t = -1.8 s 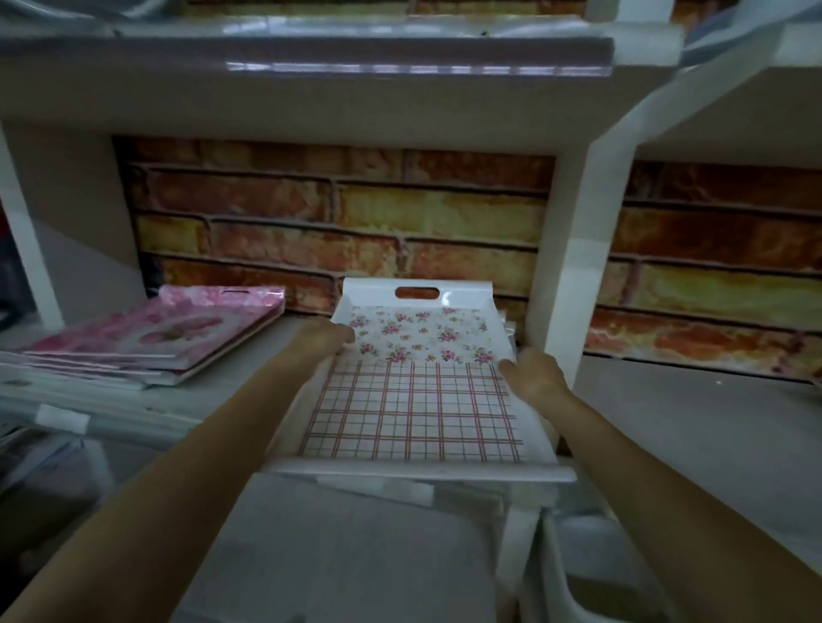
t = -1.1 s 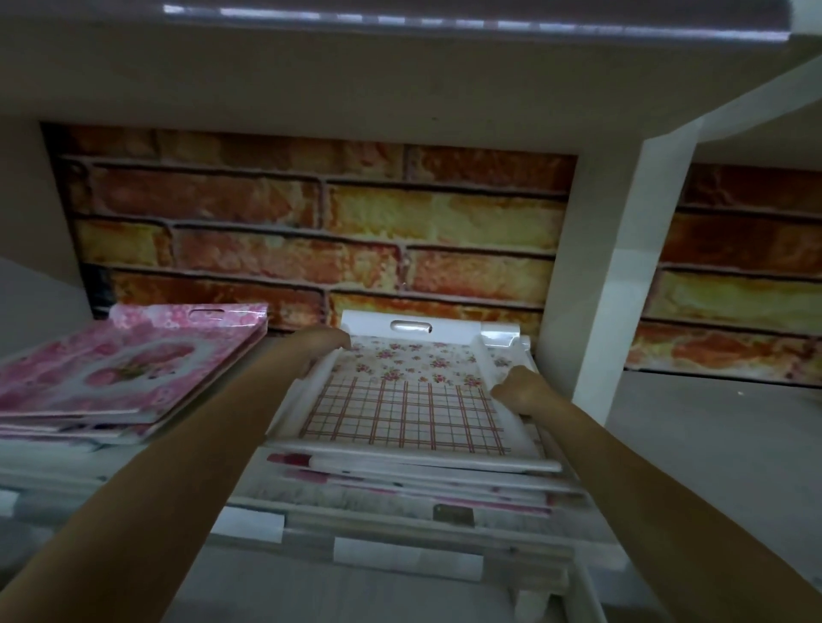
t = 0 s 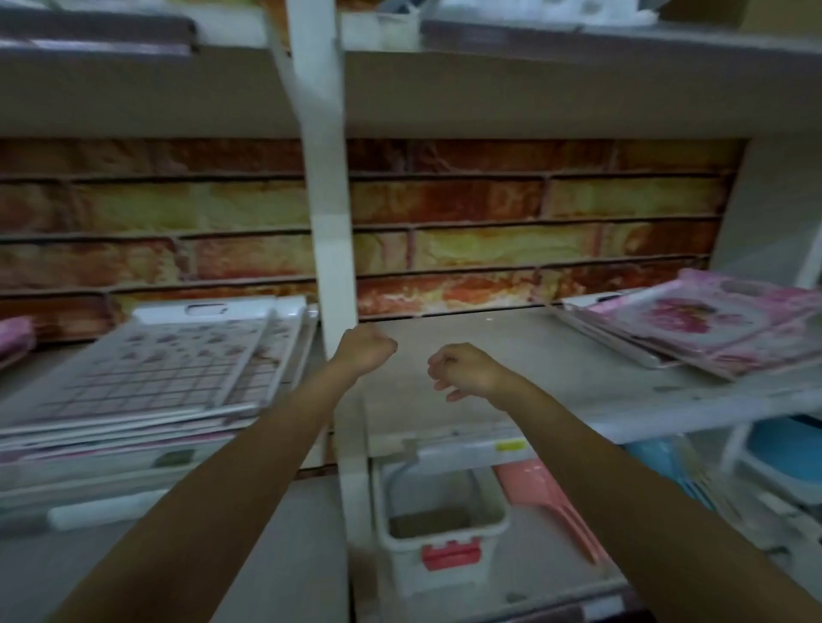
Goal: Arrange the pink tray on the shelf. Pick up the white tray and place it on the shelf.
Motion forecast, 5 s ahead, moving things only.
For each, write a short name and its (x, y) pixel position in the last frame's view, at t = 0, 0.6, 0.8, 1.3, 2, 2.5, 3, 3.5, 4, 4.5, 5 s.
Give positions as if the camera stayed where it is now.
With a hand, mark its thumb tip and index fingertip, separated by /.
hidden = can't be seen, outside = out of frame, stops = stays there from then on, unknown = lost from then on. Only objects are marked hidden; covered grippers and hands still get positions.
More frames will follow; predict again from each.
pink peony tray: (700, 315) (700, 315) (700, 315) (693, 313) (674, 320) (625, 286) (536, 363) (355, 406) (200, 408) (211, 385) (219, 370)
left hand: (391, 344)/(388, 348) (639, 369)/(642, 372) (673, 343)/(680, 354) (642, 307)/(634, 314) (617, 291)/(601, 300) (577, 269)/(557, 283) (500, 350)/(469, 375) (263, 466)/(239, 501) outside (70, 391)/(48, 418) (107, 366)/(91, 382)
right hand: (429, 366)/(427, 367) (675, 396)/(671, 396) (721, 365)/(709, 369) (736, 329)/(753, 310) (751, 329)/(768, 324) (729, 285)/(732, 283) (675, 338)/(660, 341) (512, 358)/(502, 354) (319, 376)/(318, 382) (299, 357)/(299, 366) (292, 335)/(289, 346)

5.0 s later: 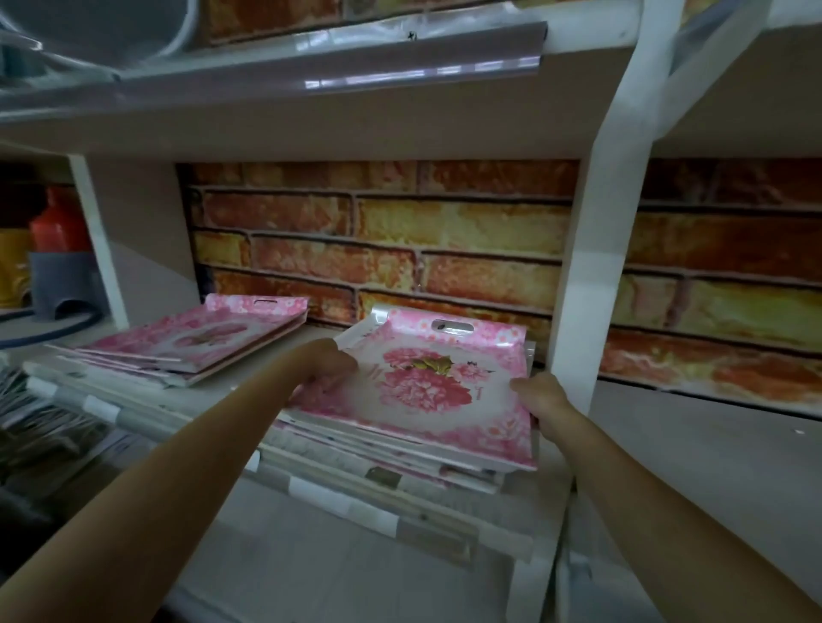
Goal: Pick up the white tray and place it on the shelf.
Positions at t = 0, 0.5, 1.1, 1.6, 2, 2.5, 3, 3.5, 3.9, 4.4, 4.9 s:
left hand: (353, 367)/(341, 380) (365, 360)/(360, 367) (488, 376)/(482, 386) outside outside outside outside outside outside outside (429, 581)/outside
right hand: (514, 381)/(507, 391) (511, 387)/(503, 391) (578, 427)/(573, 431) outside unknown

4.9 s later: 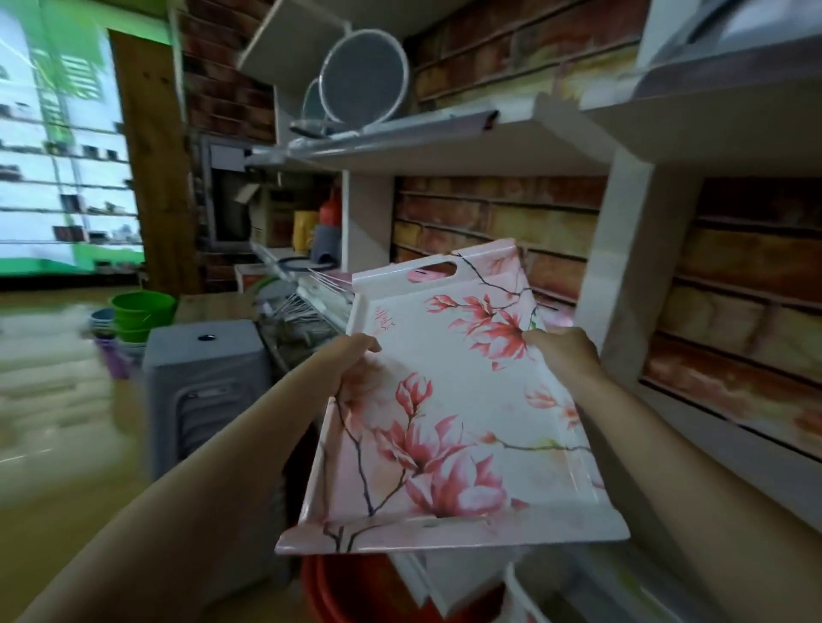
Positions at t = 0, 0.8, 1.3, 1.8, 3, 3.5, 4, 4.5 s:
white magnolia tray: (450, 405) (441, 306) (437, 303) (428, 294) (454, 295) stops
left hand: (375, 347)/(369, 358) (403, 260)/(402, 266) (423, 271)/(426, 274) (428, 277)/(431, 278) (720, 432)/(726, 439) outside outside outside
right hand: (522, 334)/(523, 346) (518, 320)/(513, 322) (516, 317)/(521, 327) (495, 323)/(484, 320) (769, 504)/(758, 502) outside unknown

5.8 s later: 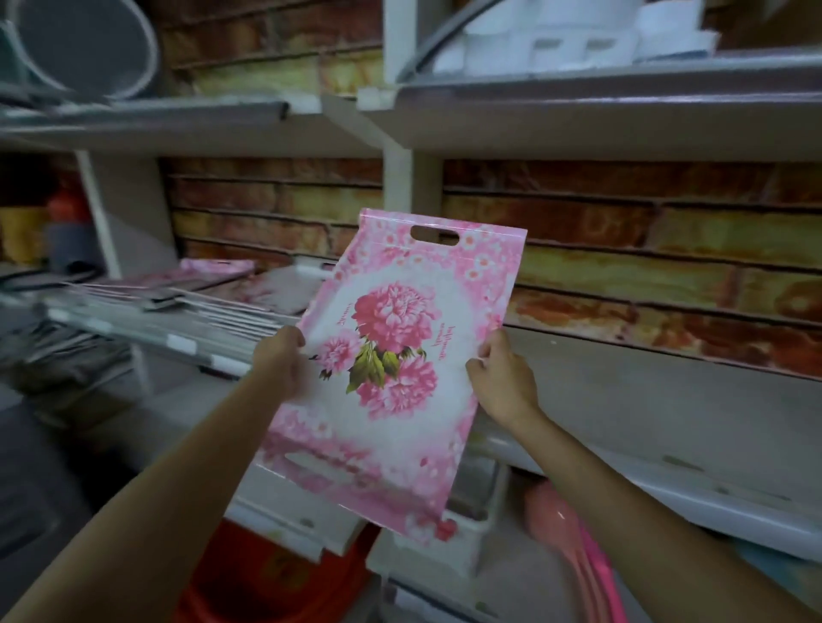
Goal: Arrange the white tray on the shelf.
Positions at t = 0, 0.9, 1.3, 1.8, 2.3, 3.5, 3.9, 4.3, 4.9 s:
second pink peony tray: (392, 360) (277, 299) (298, 292) (318, 299) (323, 297) (323, 297) (323, 297) (323, 300) (302, 295)
left hand: (303, 345)/(302, 346) (207, 260)/(202, 266) (246, 260)/(247, 265) (268, 274)/(268, 281) (267, 285)/(269, 291) (264, 286)/(254, 292) (256, 288)/(259, 278) (252, 298)/(263, 298) (236, 284)/(243, 281)
right hand: (474, 359)/(483, 352) (330, 294)/(333, 294) (352, 290)/(351, 289) (350, 292)/(369, 285) (309, 292)/(322, 294) (285, 294)/(288, 303) (289, 294)/(294, 302) (335, 296)/(345, 299) (325, 291)/(315, 290)

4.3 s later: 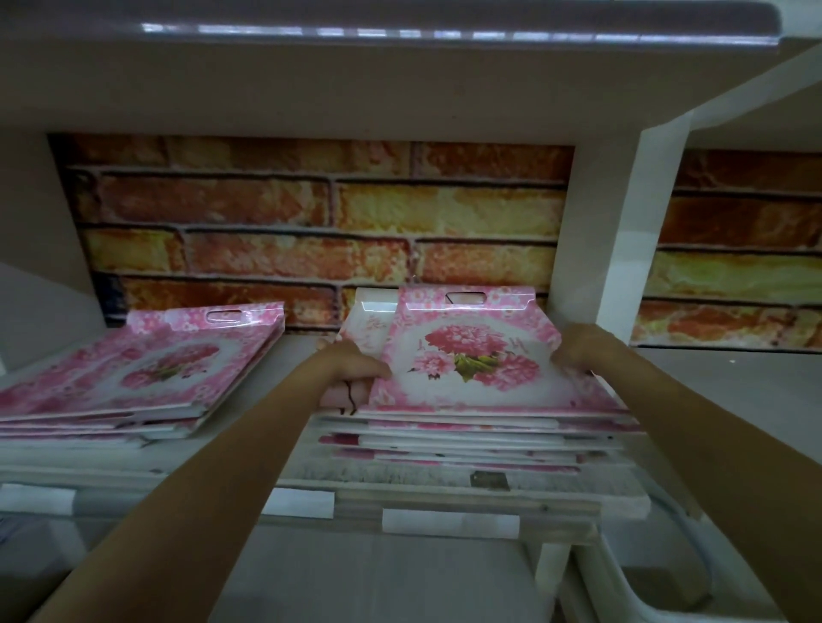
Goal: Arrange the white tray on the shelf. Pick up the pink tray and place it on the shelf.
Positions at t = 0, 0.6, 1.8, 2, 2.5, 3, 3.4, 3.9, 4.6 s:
second pink peony tray: (469, 357) (434, 354) (474, 358) (477, 361) (456, 363) (417, 363) (418, 365) (458, 366) (479, 369)
stack of patterned trays: (462, 447) (462, 447) (462, 447) (462, 447) (462, 447) (462, 447) (462, 447) (470, 447) (491, 449)
left hand: (401, 382)/(374, 370) (349, 359)/(340, 349) (396, 358)/(390, 355) (398, 361)/(393, 368) (382, 366)/(371, 366) (338, 358)/(323, 373) (337, 359)/(322, 368) (382, 365)/(372, 369) (398, 368)/(383, 373)
right hand: (560, 359)/(564, 360) (528, 352)/(536, 355) (567, 363)/(583, 366) (575, 359)/(590, 366) (541, 366)/(550, 374) (500, 367)/(505, 374) (498, 366)/(507, 380) (543, 369)/(547, 379) (568, 370)/(583, 375)

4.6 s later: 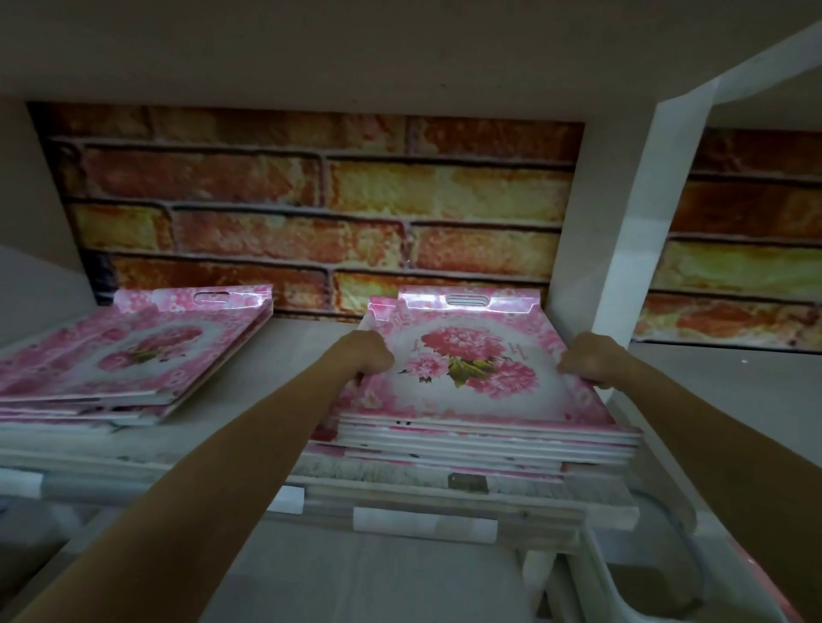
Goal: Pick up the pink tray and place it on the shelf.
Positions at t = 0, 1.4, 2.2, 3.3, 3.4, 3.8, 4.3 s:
second pink peony tray: (469, 362) (421, 359) (446, 362) (486, 367) (484, 367) (481, 368) (444, 363)
stack of patterned trays: (475, 447) (420, 442) (450, 447) (487, 454) (488, 454) (479, 450) (439, 448)
left hand: (379, 360)/(366, 363) (337, 358)/(320, 350) (370, 368)/(356, 360) (406, 371)/(393, 368) (406, 369)/(392, 367) (410, 364)/(392, 376) (372, 363)/(354, 369)
right hand: (561, 368)/(576, 374) (504, 359)/(507, 370) (525, 362)/(526, 367) (571, 362)/(574, 377) (570, 365)/(576, 375) (562, 365)/(567, 377) (526, 358)/(524, 367)

